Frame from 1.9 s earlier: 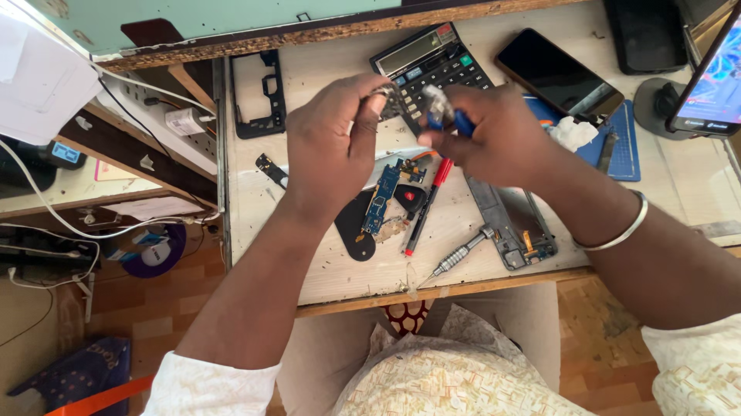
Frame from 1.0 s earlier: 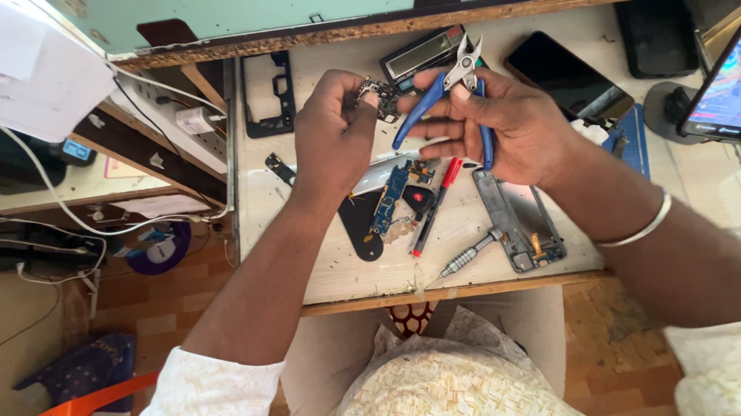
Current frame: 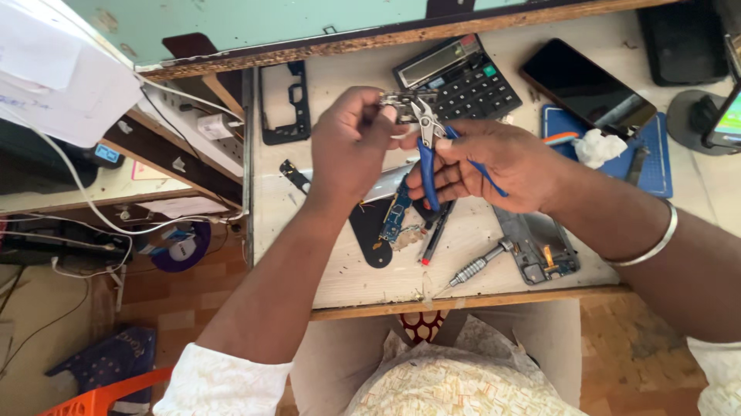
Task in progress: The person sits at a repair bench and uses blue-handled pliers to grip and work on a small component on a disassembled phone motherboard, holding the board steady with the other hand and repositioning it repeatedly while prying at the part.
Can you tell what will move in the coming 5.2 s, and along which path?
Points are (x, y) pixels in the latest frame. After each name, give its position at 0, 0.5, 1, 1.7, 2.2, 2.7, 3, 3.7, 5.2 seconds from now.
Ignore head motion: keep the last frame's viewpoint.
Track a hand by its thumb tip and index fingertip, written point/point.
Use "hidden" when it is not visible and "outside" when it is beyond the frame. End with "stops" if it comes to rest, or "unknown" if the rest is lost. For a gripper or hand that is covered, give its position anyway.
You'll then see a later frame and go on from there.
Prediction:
blue-handled pliers: (438, 148) (433, 149) (443, 155) (446, 157) (447, 158) (445, 156) (448, 158) (472, 159) (449, 139)
small dark phone motherboard: (403, 109) (421, 109) (435, 110) (440, 111) (439, 122) (428, 119) (417, 122) (431, 132) (446, 151)
left hand: (390, 108)/(392, 101) (402, 116)/(408, 94) (412, 119)/(418, 104) (414, 119)/(423, 106) (411, 121)/(421, 107) (405, 113)/(415, 100) (387, 125)/(410, 103) (403, 142)/(426, 118) (417, 137)/(432, 128)
right hand: (445, 142)/(413, 145) (438, 144)/(413, 162) (447, 145)/(427, 168) (451, 149)/(436, 173) (433, 182)/(434, 181) (429, 181)/(435, 183) (433, 182)/(439, 184) (464, 190)/(467, 188) (456, 140)/(462, 159)

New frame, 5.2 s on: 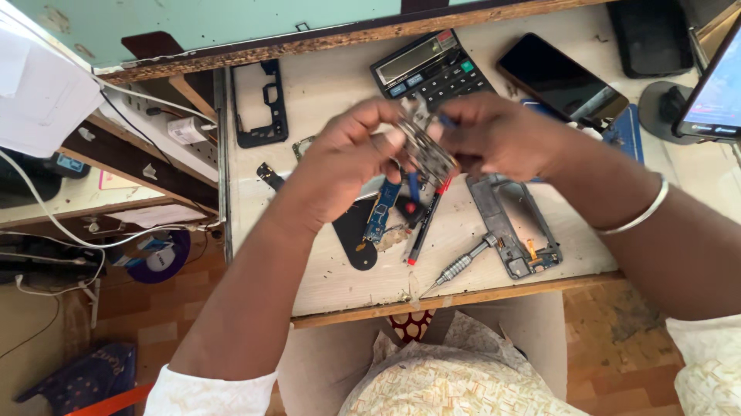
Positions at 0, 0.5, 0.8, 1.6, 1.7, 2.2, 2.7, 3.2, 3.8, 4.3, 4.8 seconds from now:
blue-handled pliers: (426, 133) (407, 158) (433, 145) (426, 117) (421, 116) (417, 116) (424, 118) (431, 122) stops
small dark phone motherboard: (424, 146) (406, 111) (420, 115) (377, 93) (377, 93) (380, 100) (391, 104) (393, 119) (393, 125) (393, 128) (397, 134)
left hand: (393, 133)/(408, 122) (375, 106)/(381, 106) (384, 113)/(389, 107) (368, 116)/(364, 74) (367, 117)/(364, 75) (374, 125)/(372, 80) (386, 130)/(381, 87) (373, 134)/(393, 96) (377, 116)/(380, 93) (375, 120)/(379, 89) (377, 126)/(385, 100)
right hand: (433, 134)/(439, 153) (418, 187)/(432, 79) (436, 166)/(450, 79) (417, 139)/(432, 79) (418, 138)/(435, 75) (418, 138)/(438, 81) (423, 140)/(440, 94) (428, 150)/(439, 110) (424, 148)/(430, 128) (429, 136)/(435, 144) (442, 135)/(439, 150)

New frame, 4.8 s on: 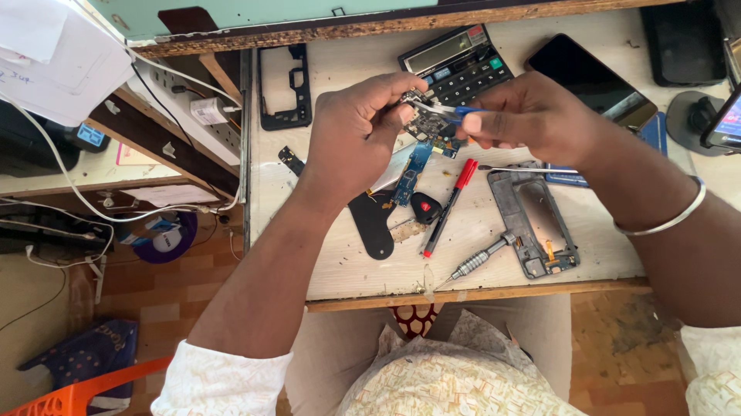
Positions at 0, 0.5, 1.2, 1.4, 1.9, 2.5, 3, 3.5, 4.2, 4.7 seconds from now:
small dark phone motherboard: (428, 118) (419, 115) (418, 108) (407, 97) (415, 84) (419, 85) (422, 77) (421, 81) stops
left hand: (408, 109)/(420, 82) (402, 106)/(413, 78) (403, 108)/(402, 77) (398, 102)/(401, 74) (407, 109)/(398, 78) (406, 104)/(405, 75) (400, 102)/(403, 71) (399, 97)/(405, 71) (397, 98)/(400, 74) (403, 102)/(407, 76)
right hand: (472, 122)/(465, 139) (463, 125)/(452, 131) (450, 134)/(471, 67) (451, 129)/(475, 61) (448, 130)/(471, 65) (453, 130)/(479, 80) (449, 133)/(464, 94) (464, 106)/(452, 135) (439, 134)/(453, 90) (447, 134)/(468, 81)

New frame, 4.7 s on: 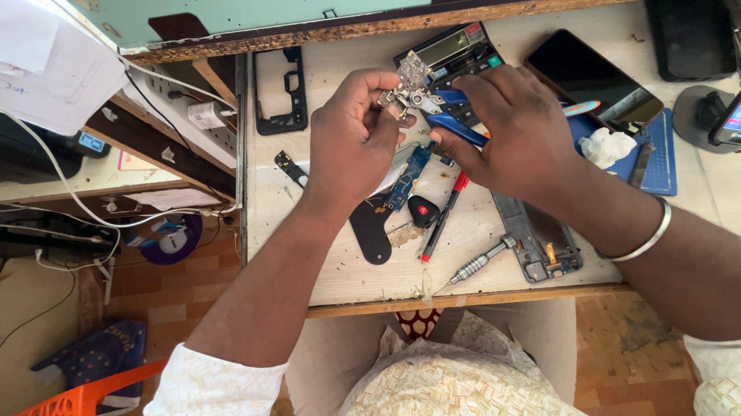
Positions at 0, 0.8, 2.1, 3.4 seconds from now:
small dark phone motherboard: (405, 83) (406, 86) (416, 105) (400, 88)
left hand: (394, 106)/(396, 80) (394, 114)/(399, 76) (391, 120)/(417, 94) (387, 110)/(396, 83)
right hand: (439, 139)/(459, 84) (439, 144)/(459, 99) (449, 156)/(464, 118) unknown

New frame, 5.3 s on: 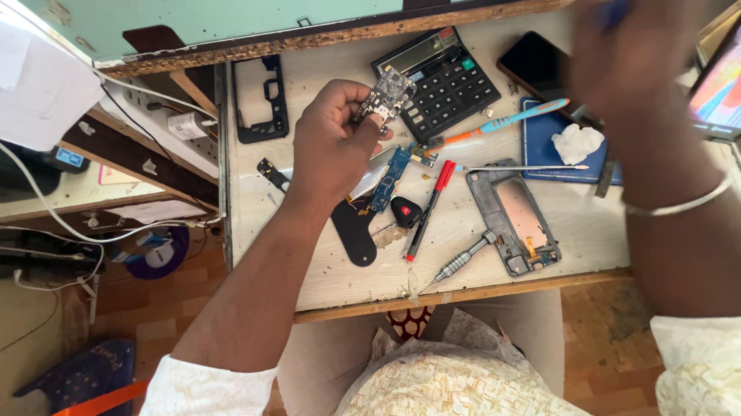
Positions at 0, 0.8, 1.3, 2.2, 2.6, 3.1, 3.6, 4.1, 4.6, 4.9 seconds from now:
blue-handled pliers: (614, 14) (438, 116) (432, 118) (433, 121) (433, 123) (432, 124) (432, 132) (430, 129) (420, 127) (427, 126)
small dark phone motherboard: (387, 96) (387, 94) (400, 96) (404, 98) (405, 98) (402, 98) (411, 111) (404, 104) (397, 106) (403, 105)
left hand: (377, 117)/(374, 100) (382, 124)/(384, 92) (388, 127)/(388, 95) (391, 127)/(392, 93) (387, 113)/(396, 102) (385, 111)/(393, 107) (387, 120)/(395, 103) (383, 115)/(393, 108) (378, 125)/(387, 106) (381, 120)/(395, 101)
right hand: (578, 31)/outside (430, 134)/(444, 85) (425, 137)/(438, 96) (424, 141)/(447, 109) (423, 142)/(454, 120) (420, 140)/(453, 121) (410, 156)/(448, 133) (408, 151)/(443, 127) (404, 149)/(437, 121) (409, 152)/(452, 133)

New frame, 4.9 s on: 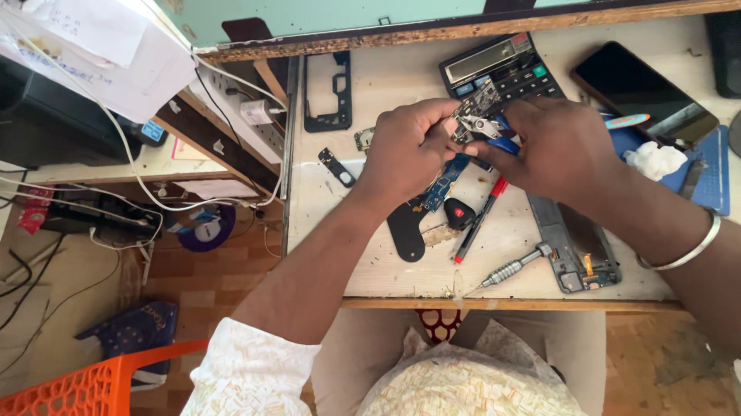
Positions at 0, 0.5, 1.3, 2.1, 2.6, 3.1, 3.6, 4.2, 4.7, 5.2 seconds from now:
right hand: (474, 156)/(522, 141) (474, 153)/(517, 131) (475, 154)/(516, 127) (473, 153)/(514, 124) (479, 152)/(516, 125) (480, 153)/(520, 128) (484, 150)/(522, 126) (485, 144)/(525, 121) (481, 142)/(519, 114) (483, 140)/(524, 118)

